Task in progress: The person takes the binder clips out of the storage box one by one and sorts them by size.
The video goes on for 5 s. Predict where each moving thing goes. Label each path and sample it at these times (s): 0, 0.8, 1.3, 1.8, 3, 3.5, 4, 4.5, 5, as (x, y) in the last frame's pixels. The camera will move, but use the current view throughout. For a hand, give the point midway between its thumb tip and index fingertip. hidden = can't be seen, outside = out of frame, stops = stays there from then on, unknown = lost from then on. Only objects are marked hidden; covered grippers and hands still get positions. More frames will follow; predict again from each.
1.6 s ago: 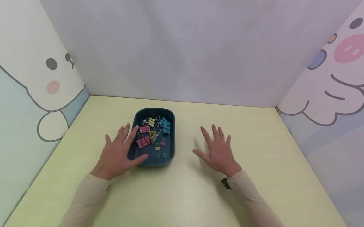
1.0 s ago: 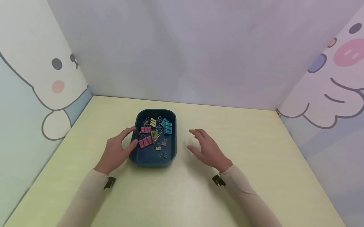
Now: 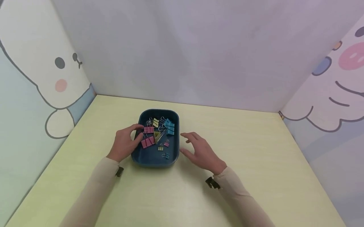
large pink binder clip: (148, 142) (148, 142) (148, 142) (148, 142) (146, 140) (151, 131) (177, 121) (192, 127) (192, 134)
left hand: (141, 131) (133, 132) stops
right hand: (180, 144) (156, 136) (143, 130) (140, 133) (140, 129) (147, 120) (175, 110) (192, 117) (192, 124)

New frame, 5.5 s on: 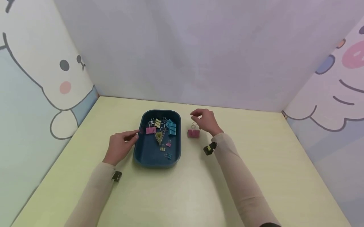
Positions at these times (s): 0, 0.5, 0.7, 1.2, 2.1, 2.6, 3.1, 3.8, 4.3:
large blue binder clip: (172, 129) (172, 129) (172, 129) (172, 129) (170, 136) (169, 135) (169, 130) (174, 127) (185, 123)
right hand: (191, 117) (170, 121) (164, 122) (163, 124) (162, 129) (164, 129) (166, 123) (173, 117) (184, 114)

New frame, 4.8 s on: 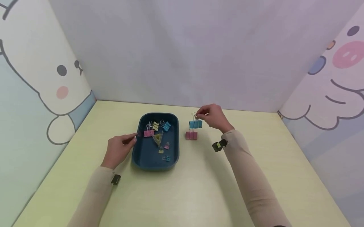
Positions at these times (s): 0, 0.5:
right hand: (196, 117) (203, 121)

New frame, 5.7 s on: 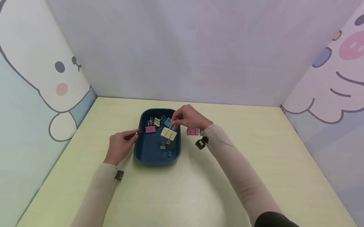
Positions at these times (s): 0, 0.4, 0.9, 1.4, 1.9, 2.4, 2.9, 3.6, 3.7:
large yellow binder clip: (169, 134) (181, 132) (199, 132) (218, 134) (219, 135) (220, 132) stops
right hand: (170, 125) (184, 123) (203, 124) (222, 127) (221, 128) (223, 126) (221, 124) (218, 120) unknown

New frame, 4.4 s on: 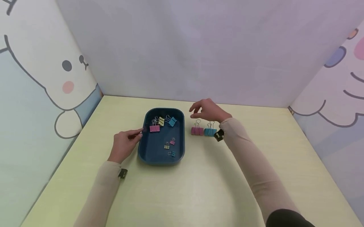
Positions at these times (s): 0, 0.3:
right hand: (190, 115) (179, 117)

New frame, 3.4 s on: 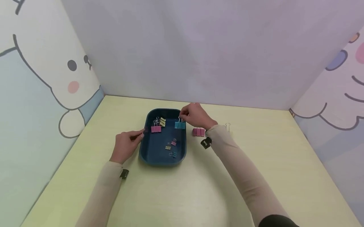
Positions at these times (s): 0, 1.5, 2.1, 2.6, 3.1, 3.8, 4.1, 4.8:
medium blue binder clip: (180, 125) (199, 143) (198, 145) (198, 146) (198, 146) (198, 146) (198, 146) hidden
right hand: (179, 117) (199, 136) (199, 138) (199, 134) (197, 128) (178, 125) (166, 120) (155, 119)

